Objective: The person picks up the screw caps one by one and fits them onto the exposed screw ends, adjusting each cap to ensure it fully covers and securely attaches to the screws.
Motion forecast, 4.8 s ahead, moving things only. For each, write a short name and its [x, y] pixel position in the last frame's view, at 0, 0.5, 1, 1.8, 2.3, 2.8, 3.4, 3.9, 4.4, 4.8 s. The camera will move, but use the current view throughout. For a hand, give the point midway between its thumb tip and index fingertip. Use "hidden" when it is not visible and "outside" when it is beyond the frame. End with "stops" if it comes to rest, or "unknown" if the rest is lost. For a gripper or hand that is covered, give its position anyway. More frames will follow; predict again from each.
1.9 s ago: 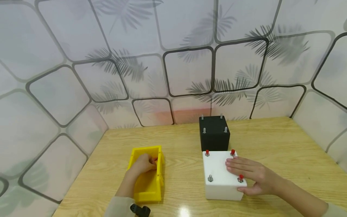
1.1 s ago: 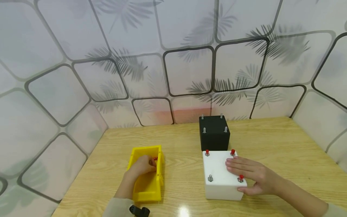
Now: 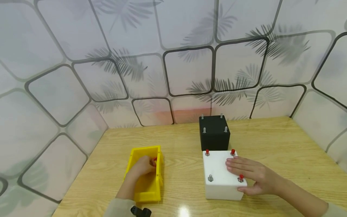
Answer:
red screw cap: hidden hidden hidden hidden [152, 167] [150, 168] [155, 165] [162, 166] [176, 165] [185, 164]
left hand: [156, 168] [156, 169] [157, 167] [156, 166] [153, 166] [152, 167] [157, 164] [165, 164] [177, 164] [187, 164]

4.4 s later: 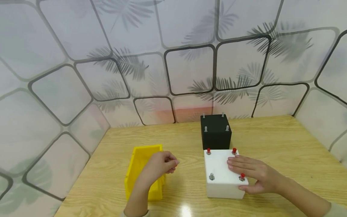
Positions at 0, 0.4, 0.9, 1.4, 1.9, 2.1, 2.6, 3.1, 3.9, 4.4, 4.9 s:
red screw cap: [177, 164] [186, 163] [202, 169] [211, 171] [212, 173] [212, 174] [212, 174] [212, 174] [212, 174] [212, 174] [218, 172]
white block with four screws: [225, 173] [225, 173] [225, 173] [225, 173] [225, 173] [225, 173] [225, 173] [225, 173] [225, 173] [225, 173] [232, 170]
left hand: [178, 162] [189, 162] [204, 168] [212, 170] [215, 172] [215, 173] [215, 174] [208, 161] [210, 177] [213, 179] unknown

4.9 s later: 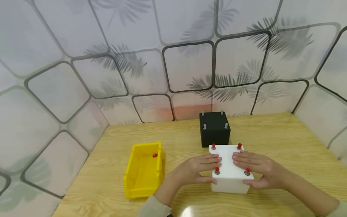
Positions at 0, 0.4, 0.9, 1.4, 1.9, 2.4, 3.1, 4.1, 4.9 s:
red screw cap: [217, 170] [221, 168] [227, 165] [233, 165] [241, 164] [250, 161] [261, 160] [279, 158] [283, 159]
white block with four screws: [230, 168] [234, 167] [239, 165] [245, 165] [252, 164] [260, 162] [271, 161] [288, 160] [291, 160]
right hand: [238, 173] [242, 171] [249, 171] [257, 172] [264, 170] [273, 167] [286, 166] [299, 163] [304, 161]

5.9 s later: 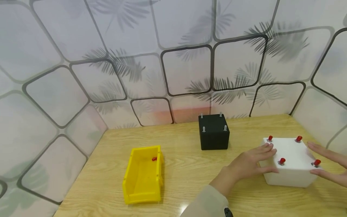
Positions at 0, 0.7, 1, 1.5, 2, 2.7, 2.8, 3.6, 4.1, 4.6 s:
left hand: [275, 162] [267, 158] [256, 155] [242, 152] [227, 146] [211, 137] [210, 136] [206, 131] [203, 132] [203, 133]
right hand: [307, 158] [299, 160] [291, 158] [272, 153] [252, 146] [232, 137] [231, 136] [224, 127] [225, 128] [223, 130]

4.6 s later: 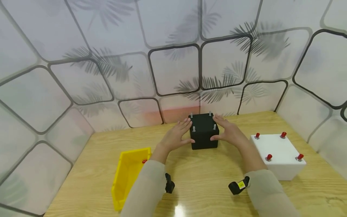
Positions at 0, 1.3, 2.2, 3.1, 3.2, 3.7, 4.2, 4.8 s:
black block with four screws: [204, 131] [204, 131] [204, 134] [203, 139] [204, 140] [203, 142] [204, 143] [203, 145]
left hand: [193, 132] [197, 131] [197, 133] [197, 140] [197, 140] [197, 142] [198, 144] [198, 146]
right hand: [212, 128] [210, 130] [210, 132] [211, 139] [210, 139] [209, 141] [210, 143] [209, 146]

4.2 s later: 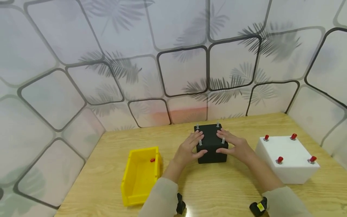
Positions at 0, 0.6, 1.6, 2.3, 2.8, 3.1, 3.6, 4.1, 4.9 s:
black block with four screws: [211, 143] [211, 145] [212, 154] [212, 158] [212, 162] [212, 164] [212, 168] [212, 169] [213, 174]
left hand: [205, 144] [205, 146] [206, 155] [207, 161] [205, 166] [205, 168] [205, 174] [205, 176] [205, 182]
right hand: [217, 143] [217, 146] [219, 155] [222, 161] [221, 167] [221, 169] [222, 174] [222, 176] [222, 183]

